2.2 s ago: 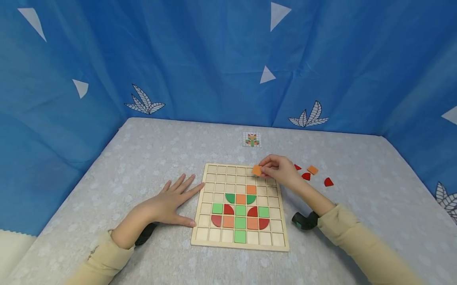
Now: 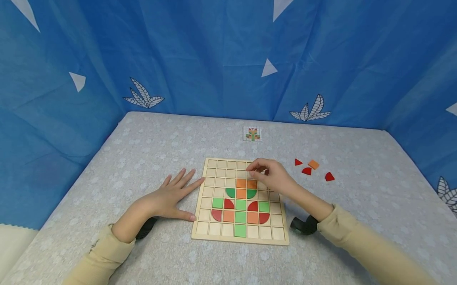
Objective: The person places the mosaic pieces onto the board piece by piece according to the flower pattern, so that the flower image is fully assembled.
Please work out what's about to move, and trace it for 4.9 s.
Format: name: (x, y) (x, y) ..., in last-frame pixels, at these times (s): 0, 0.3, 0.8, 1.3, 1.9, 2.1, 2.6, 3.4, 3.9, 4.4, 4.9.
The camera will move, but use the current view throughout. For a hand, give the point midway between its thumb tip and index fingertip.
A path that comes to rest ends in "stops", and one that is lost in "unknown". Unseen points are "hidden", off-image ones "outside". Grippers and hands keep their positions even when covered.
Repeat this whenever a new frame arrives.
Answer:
orange square tile: (313, 165) (313, 165) (313, 165) (313, 164) (313, 163) (313, 162) (296, 153) (243, 169) (232, 178) (231, 182) (231, 183)
right hand: (249, 173) (276, 155) (319, 151) (316, 163) (316, 163) (317, 161) (301, 150) (245, 167) (233, 176) (232, 179) (242, 172)

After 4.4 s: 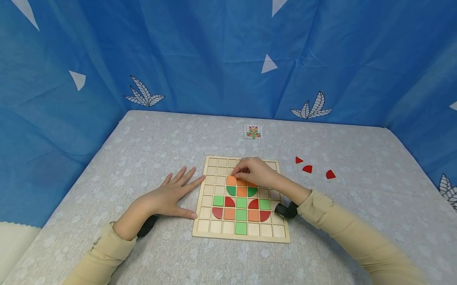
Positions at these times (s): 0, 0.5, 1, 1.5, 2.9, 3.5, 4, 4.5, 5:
red quarter-circle tile: (308, 169) (308, 169) (308, 169) (308, 169) (310, 171) (307, 166) (303, 163) (277, 159) (253, 159)
right hand: (233, 177) (243, 171) (283, 162) (310, 162) (313, 169) (308, 164) (304, 159) (276, 157) (253, 157)

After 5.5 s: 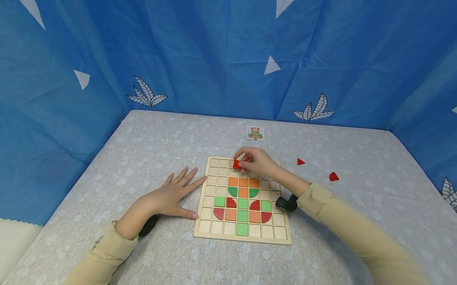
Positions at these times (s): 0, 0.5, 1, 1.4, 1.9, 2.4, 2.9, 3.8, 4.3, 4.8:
red quarter-circle tile: (237, 165) (233, 169) stops
red quarter-circle tile: (333, 177) (333, 177) (333, 177) (333, 177) (333, 177) (333, 177) (333, 176) (321, 168) (288, 161) (261, 166)
right hand: (236, 163) (231, 168) (230, 170) (231, 168) (272, 161) (329, 167) (333, 176) (324, 165) (293, 159) (264, 163)

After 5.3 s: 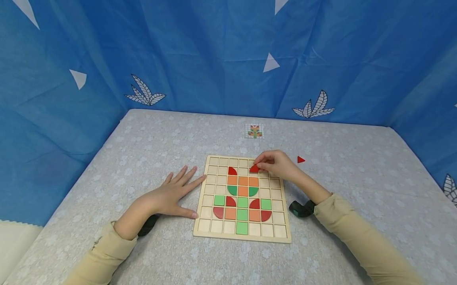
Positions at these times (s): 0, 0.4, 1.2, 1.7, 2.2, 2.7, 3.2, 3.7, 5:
red triangle tile: (301, 160) (301, 160) (301, 160) (301, 160) (299, 159) (298, 158) (296, 157) (289, 154) (248, 168)
right hand: (256, 166) (254, 169) (266, 159) (301, 155) (301, 161) (300, 160) (298, 158) (290, 155) (245, 170)

